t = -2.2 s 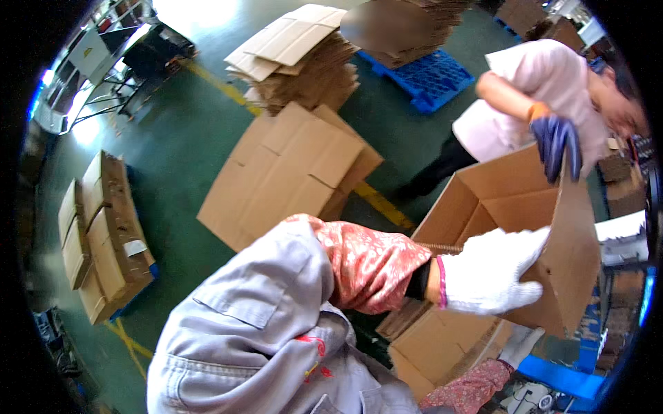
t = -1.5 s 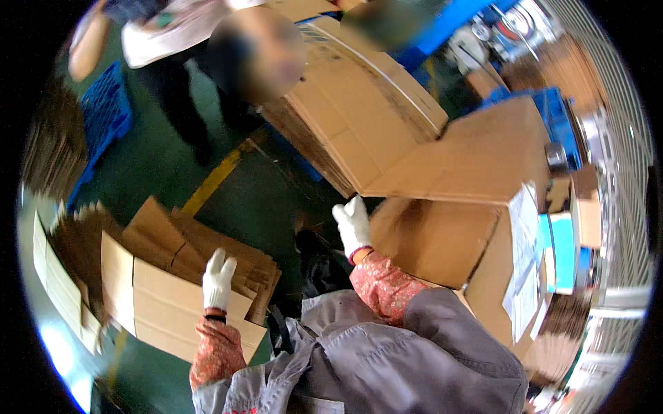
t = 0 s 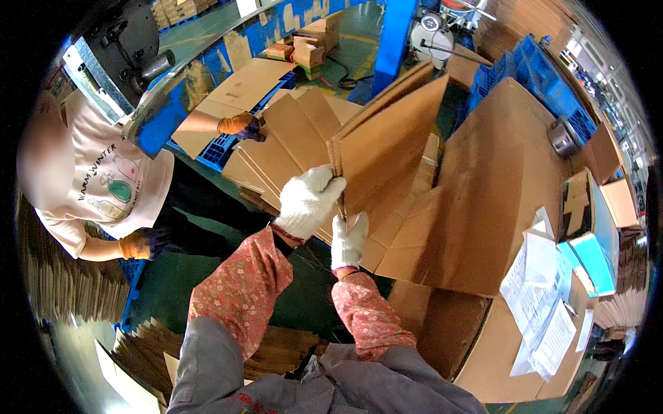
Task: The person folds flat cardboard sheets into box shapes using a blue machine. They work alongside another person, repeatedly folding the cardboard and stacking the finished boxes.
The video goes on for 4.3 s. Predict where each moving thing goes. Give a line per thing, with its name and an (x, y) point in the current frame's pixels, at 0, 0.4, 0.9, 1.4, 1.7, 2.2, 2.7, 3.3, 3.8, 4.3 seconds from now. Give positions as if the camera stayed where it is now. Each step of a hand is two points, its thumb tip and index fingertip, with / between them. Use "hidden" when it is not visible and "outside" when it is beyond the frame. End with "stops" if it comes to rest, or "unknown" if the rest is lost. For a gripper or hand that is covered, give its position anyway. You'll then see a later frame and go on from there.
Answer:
brown cardboard box blank: (368, 155) (315, 130) (247, 167) (214, 263) (214, 213) (208, 164) (202, 140) (200, 149) (196, 160) (194, 170)
brown cardboard box blank: (394, 166) (426, 163) (370, 211) stops
brown cardboard box blank: hidden (450, 189) (326, 273) stops
left hand: (342, 182)/(330, 183) (321, 160)/(313, 156) (246, 211)/(242, 201) (218, 339)/(209, 318) (131, 313)/(128, 284) (196, 318)/(180, 278) (138, 266)/(130, 231) (117, 281)/(113, 251) (139, 275)/(117, 236) (139, 287)/(128, 239)
right hand: (331, 221)/(359, 215) (404, 200)/(437, 191) (401, 188)/(439, 169) (439, 137)/(434, 110) (307, 129)/(301, 125) (282, 32)/(281, 41) (247, 30)/(264, 35) (323, 80)/(309, 90) (331, 86)/(321, 89) (324, 79)/(312, 84)

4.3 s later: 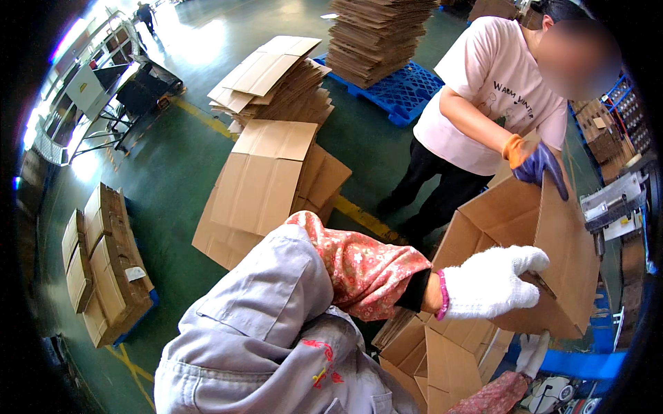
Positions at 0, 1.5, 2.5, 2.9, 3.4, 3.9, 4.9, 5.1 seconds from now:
brown cardboard box blank: (523, 254) (277, 184) stops
brown cardboard box blank: (451, 362) (500, 323) (537, 273) (548, 270) (545, 258) (541, 263) (537, 253) (540, 258)
left hand: (530, 298)/(537, 260) (477, 348)/(477, 343) (512, 317)/(516, 303) (517, 300)/(515, 291) (526, 286)/(523, 268) (526, 283)/(528, 268) (534, 285)/(523, 275) (532, 291)/(521, 276)
right hand: (549, 337)/(546, 324) (459, 362)/(467, 361) (579, 331)/(574, 331) (595, 320)/(588, 321) (591, 300)/(587, 314) (591, 295)/(586, 312) (548, 337)/(551, 327) (547, 338)/(550, 329)

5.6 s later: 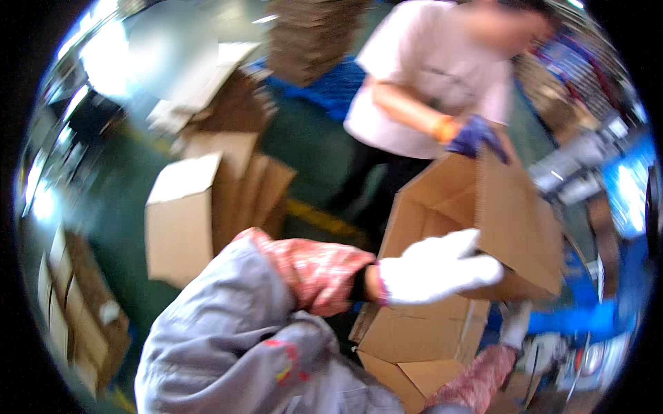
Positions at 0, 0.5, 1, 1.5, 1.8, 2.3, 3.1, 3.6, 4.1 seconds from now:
brown cardboard box blank: (482, 228) (308, 170) (223, 180) stops
brown cardboard box blank: (414, 357) (429, 369) (434, 374) (458, 370) (497, 350) (450, 289) (557, 244) (583, 204) (563, 220)
left hand: (491, 277)/(473, 239) (225, 162)/(200, 113) (323, 293)/(326, 281) (435, 401)/(468, 381) (472, 364)/(475, 354) (385, 257)/(383, 262) (465, 268)/(453, 284) (471, 230)/(474, 223) (467, 261)/(468, 247)
right hand: (526, 306)/(523, 296) (357, 272)/(364, 262) (411, 367)/(401, 367) (417, 372)/(403, 378) (428, 375)/(423, 384) (454, 320)/(458, 315) (560, 284)/(561, 280) (570, 249)/(569, 251) (573, 276)/(554, 272)

